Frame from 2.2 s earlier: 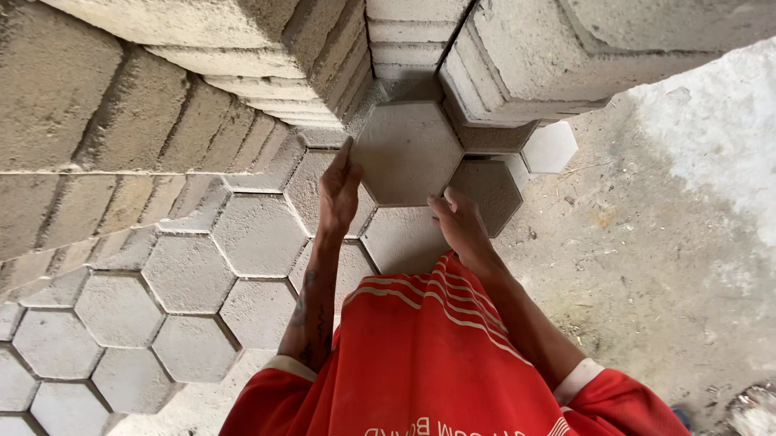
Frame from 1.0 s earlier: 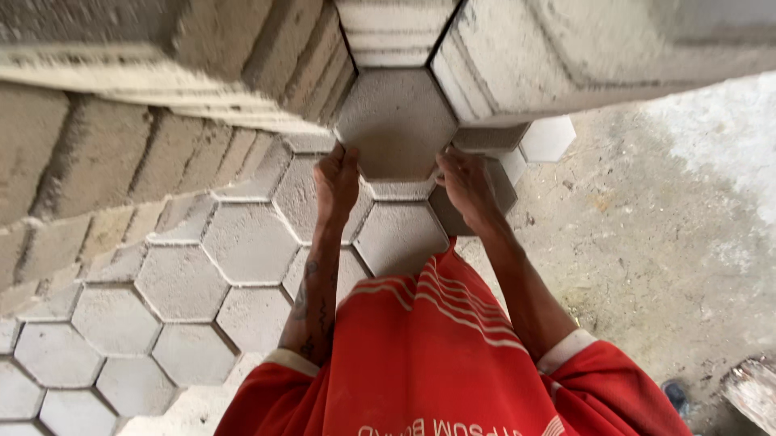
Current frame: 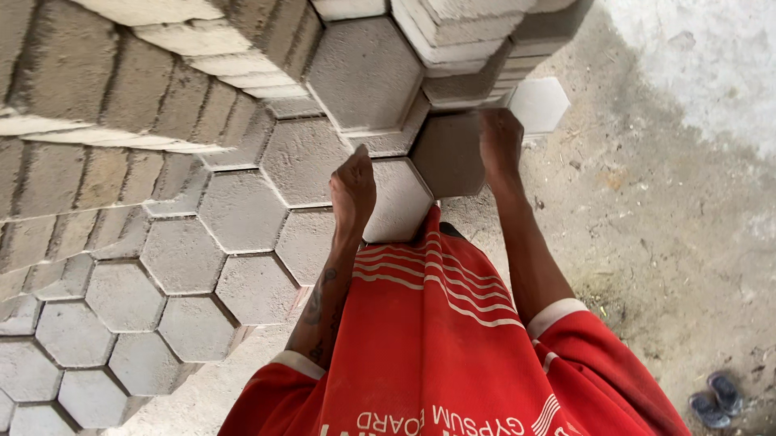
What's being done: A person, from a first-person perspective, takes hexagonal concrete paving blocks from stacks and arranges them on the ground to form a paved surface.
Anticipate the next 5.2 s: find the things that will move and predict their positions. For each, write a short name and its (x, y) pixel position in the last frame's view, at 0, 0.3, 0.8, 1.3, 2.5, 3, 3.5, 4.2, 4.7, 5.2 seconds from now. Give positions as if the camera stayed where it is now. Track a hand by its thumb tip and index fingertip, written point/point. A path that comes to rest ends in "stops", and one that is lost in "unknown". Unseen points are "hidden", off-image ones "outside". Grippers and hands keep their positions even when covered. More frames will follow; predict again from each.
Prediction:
hexagonal concrete paving block: (451, 154) (455, 158) (473, 179) (469, 176) (354, 111) (351, 95) (354, 56) (349, 50) stops
left hand: (365, 165)/(365, 153) (437, 170)/(440, 159) (465, 149)/(463, 138) (451, 156)/(438, 146) (298, 95)/(296, 95) (302, 122)/(314, 125) (301, 87)/(315, 98) (302, 78)/(292, 69) (302, 84)/(295, 74) (267, 92)/(280, 82)
right hand: (485, 106)/(481, 108) (487, 138)/(496, 119) (507, 191)/(510, 185) (505, 183)/(511, 185) (386, 102)/(405, 80) (382, 103)/(388, 116) (393, 69)/(411, 74) (386, 79)/(408, 69) (368, 93)/(406, 45) (327, 124)/(312, 76)

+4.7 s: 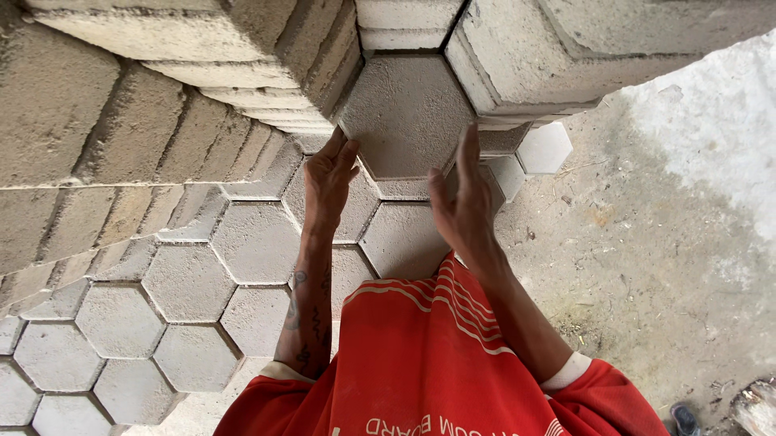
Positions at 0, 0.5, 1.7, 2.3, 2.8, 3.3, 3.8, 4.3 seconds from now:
left hand: (357, 142)/(344, 126) (325, 152)/(333, 137) (407, 103)/(389, 76) (409, 110)/(395, 83) (363, 156)/(363, 122) (366, 158)/(366, 123) (393, 185)/(381, 140) (396, 187)/(377, 148)
right hand: (432, 167)/(469, 122) (380, 185)/(371, 139) (458, 157)/(450, 125) (458, 153)/(450, 124) (436, 172)/(419, 154) (454, 202)/(433, 180) (441, 175)/(440, 152) (437, 184)/(442, 159)

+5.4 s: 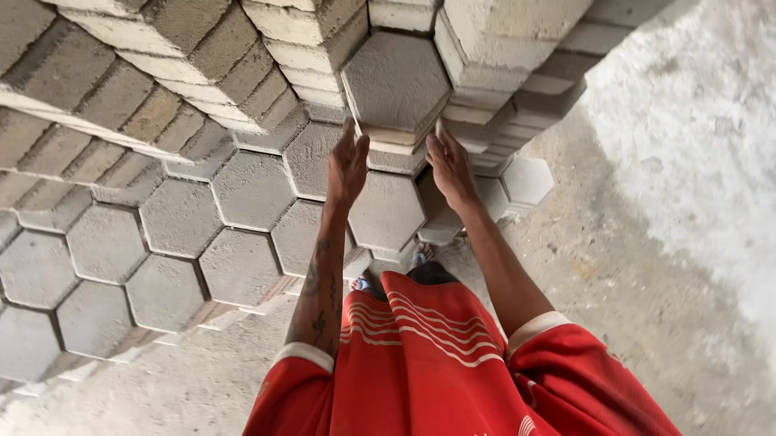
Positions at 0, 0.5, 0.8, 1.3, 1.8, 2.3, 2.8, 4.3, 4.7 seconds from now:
hexagonal concrete paving block: (395, 82) (403, 100) (403, 98) (393, 108) (391, 102) (394, 79) (393, 73) (398, 84) (398, 84)
left hand: (364, 133)/(353, 114) (418, 144)/(381, 141) (365, 122)/(361, 117) (360, 148)/(343, 136) (354, 132)/(352, 119) (355, 101)/(349, 87) (356, 99)/(349, 85) (388, 219)/(394, 210) (431, 235)/(437, 229)
right hand: (430, 137)/(437, 122) (443, 118)/(447, 110) (441, 128)/(446, 120) (425, 153)/(433, 149) (422, 132)/(432, 130) (424, 112)/(429, 112) (427, 111)/(422, 109) (461, 242)/(457, 235) (486, 214)/(483, 211)

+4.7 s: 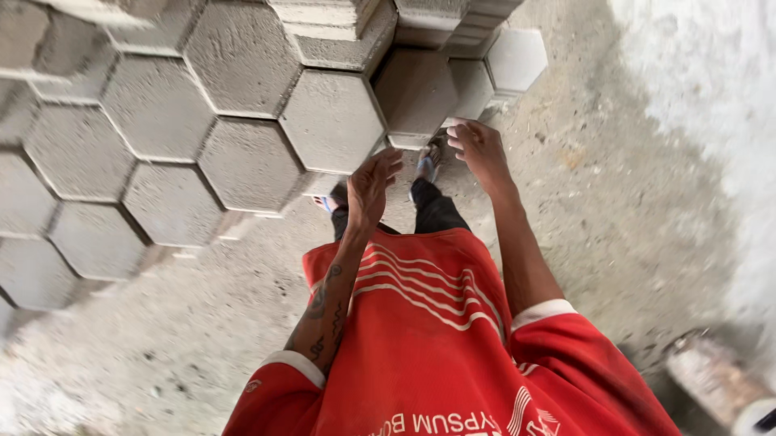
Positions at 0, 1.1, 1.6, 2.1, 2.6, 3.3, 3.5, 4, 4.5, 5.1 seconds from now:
hexagonal concrete paving block: (415, 92) (431, 123) (453, 135) (476, 111) (384, 63) outside outside outside outside outside
left hand: (388, 159)/(396, 150) (412, 152)/(402, 157) (428, 164)/(414, 155) (430, 159)/(413, 133) (319, 91)/(298, 51) outside (294, 78)/(227, 6) (281, 5)/outside outside outside
right hand: (456, 124)/(454, 119) (448, 99)/(451, 78) (496, 104)/(486, 101) (560, 124)/(535, 93) (471, 95)/(475, 37) (343, 9)/outside (302, 94)/(388, 2) (328, 14)/outside outside outside

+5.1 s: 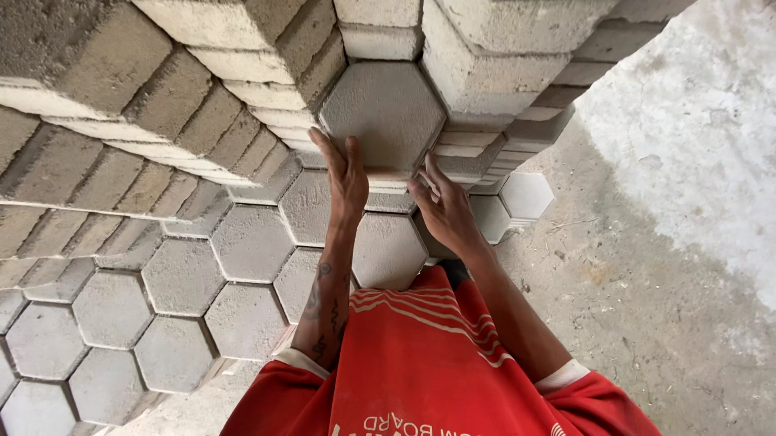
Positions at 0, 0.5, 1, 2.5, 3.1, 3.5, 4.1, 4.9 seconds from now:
hexagonal concrete paving block: (382, 116) (384, 115) (367, 96) stops
hexagonal concrete paving block: (427, 233) (427, 233) (427, 233) (427, 233) (427, 233) (427, 233) (451, 240) (459, 250)
left hand: (351, 137)/(311, 126) (345, 149)/(343, 135) (383, 217)/(350, 185) (436, 293)/(439, 294) (434, 293)/(434, 292) (431, 298)/(431, 295) (449, 266)/(435, 264) (449, 265)/(431, 268)
right hand: (412, 182)/(428, 151) (409, 173)/(425, 145) (445, 210)/(436, 184) (452, 241)/(451, 213) (441, 251)/(429, 232) (466, 267)/(450, 258) (471, 243)/(478, 237) (463, 236)/(468, 225)

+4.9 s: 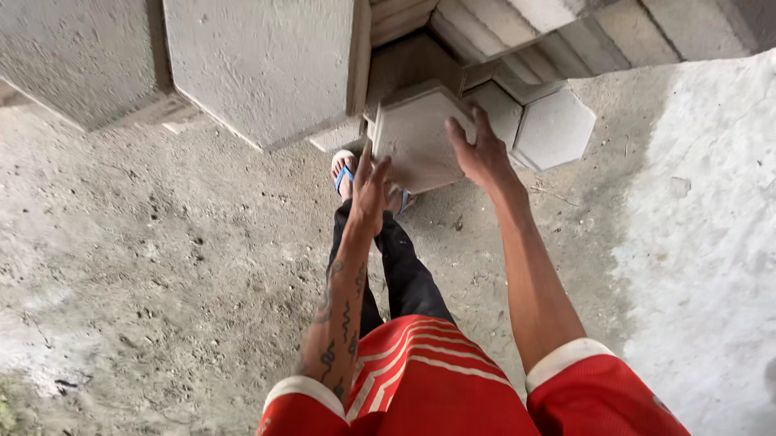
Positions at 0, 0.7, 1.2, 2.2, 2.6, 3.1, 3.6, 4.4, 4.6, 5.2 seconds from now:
hexagonal concrete paving block: (423, 138) (426, 219) (379, 290) hidden hidden hidden hidden hidden hidden hidden
left hand: (392, 151)/(366, 139) (359, 253)/(360, 224) (129, 423)/(77, 249) unknown
right hand: (446, 118)/(467, 106) (529, 253)/(498, 211) (556, 383)/(548, 255) unknown

